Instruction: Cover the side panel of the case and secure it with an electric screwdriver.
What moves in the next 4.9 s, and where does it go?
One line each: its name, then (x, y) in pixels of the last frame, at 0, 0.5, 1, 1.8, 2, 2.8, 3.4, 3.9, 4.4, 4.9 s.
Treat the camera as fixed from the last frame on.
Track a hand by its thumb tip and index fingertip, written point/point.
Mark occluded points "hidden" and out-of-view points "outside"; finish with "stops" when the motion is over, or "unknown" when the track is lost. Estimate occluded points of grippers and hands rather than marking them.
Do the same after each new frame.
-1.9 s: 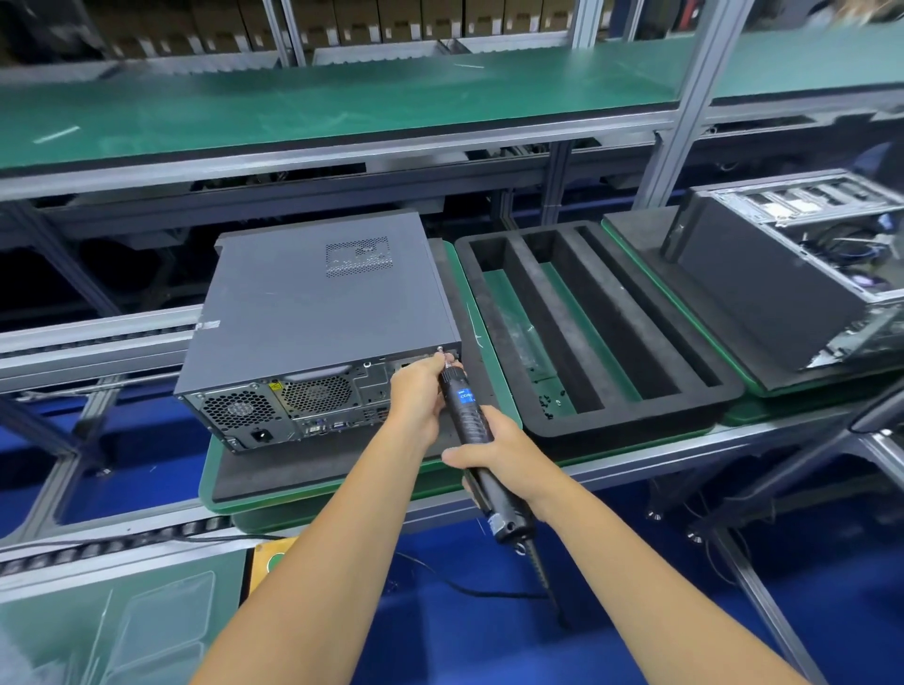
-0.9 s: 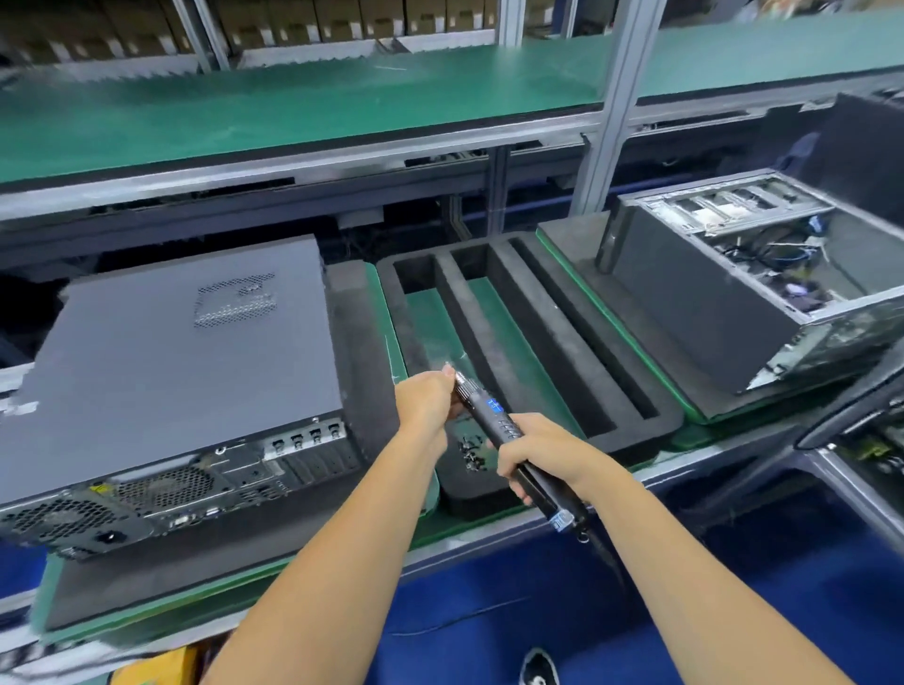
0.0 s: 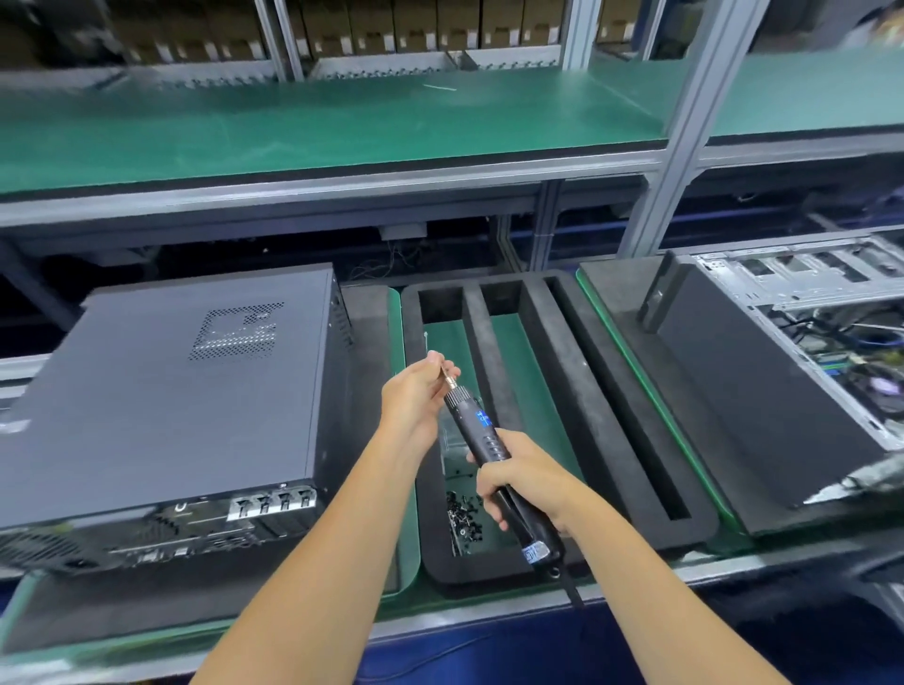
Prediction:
black electric screwdriver: (497, 470) (357, 492) (79, 639) outside outside outside outside outside outside outside
left hand: (442, 358)/(446, 362) (297, 348)/(296, 360) (41, 451)/(24, 478) outside/(6, 582) (15, 562)/(22, 565) (20, 544)/(38, 543) (20, 537)/(34, 543) (25, 539)/(28, 547) (21, 544)/(18, 551) (19, 546)/(25, 549)
right hand: (479, 490)/(475, 461) (330, 518)/(335, 482) outside/(42, 629) outside outside outside outside outside outside outside

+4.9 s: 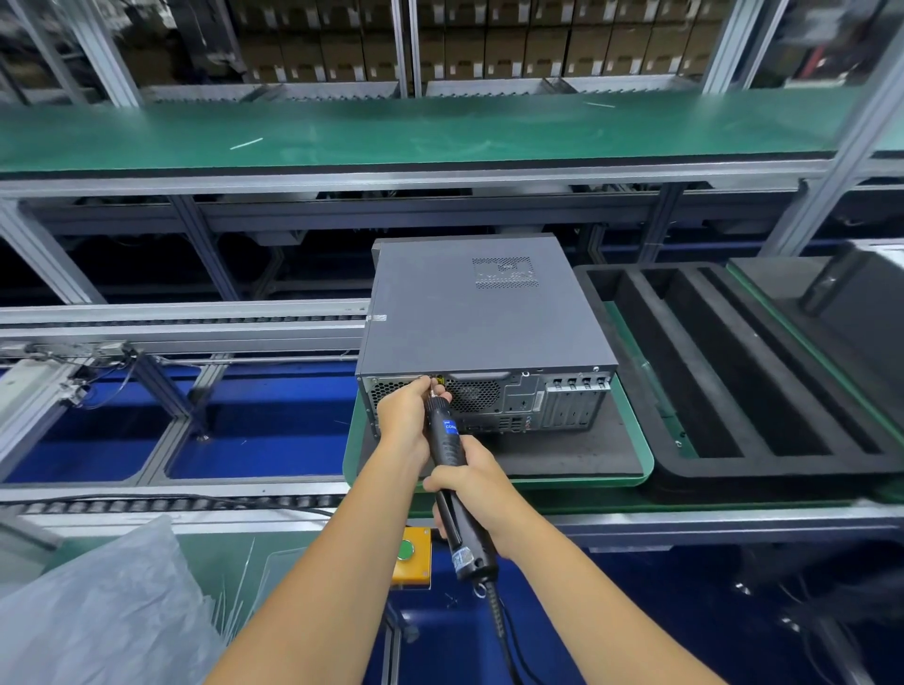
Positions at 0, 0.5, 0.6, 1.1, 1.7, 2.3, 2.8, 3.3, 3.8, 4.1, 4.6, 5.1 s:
black electric screwdriver: (458, 483) (462, 483) (464, 482) (471, 478) (474, 478) (476, 479) (480, 481) (488, 481) stops
right hand: (423, 485)/(431, 456) (429, 484)/(438, 454) (431, 484)/(439, 454) (440, 477)/(449, 449) (441, 479)/(451, 451) (443, 484)/(452, 451) (449, 484)/(460, 454) (457, 483)/(468, 454) (454, 480)/(464, 450) stops

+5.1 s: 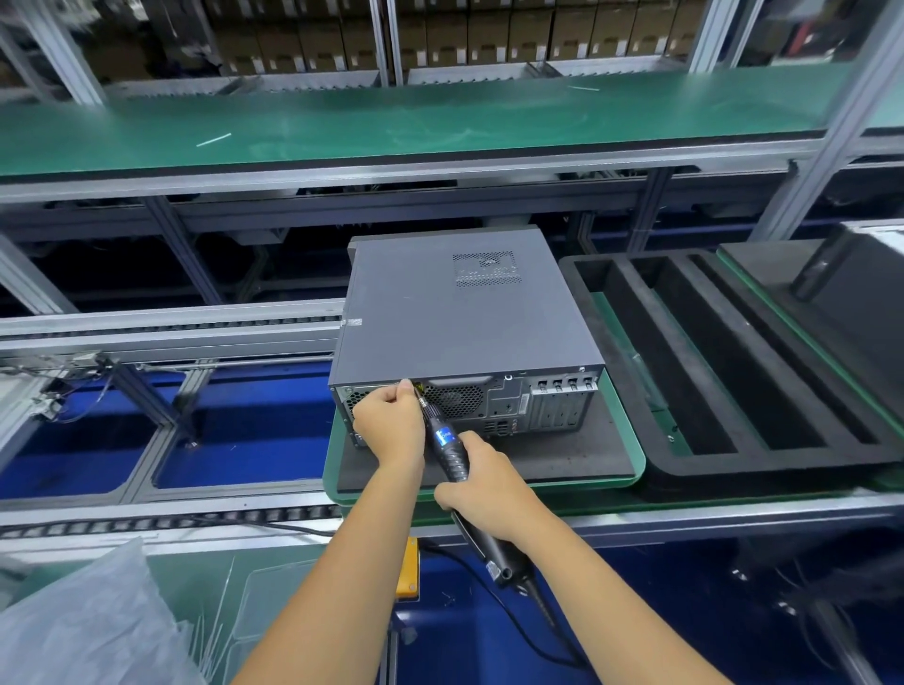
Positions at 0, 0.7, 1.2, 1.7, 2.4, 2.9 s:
black electric screwdriver: (468, 490) (466, 493) (516, 497) (641, 403) (596, 309) (602, 345)
left hand: (402, 381)/(419, 403) (396, 385)/(407, 406) (444, 406)/(465, 430) (568, 358)/(577, 355) (544, 275)/(551, 277) (574, 273)/(582, 277)
right hand: (433, 494)/(443, 457) (435, 497)/(445, 464) (492, 510)/(495, 476) (612, 400)/(618, 377) (571, 308)/(583, 295) (585, 340)/(593, 337)

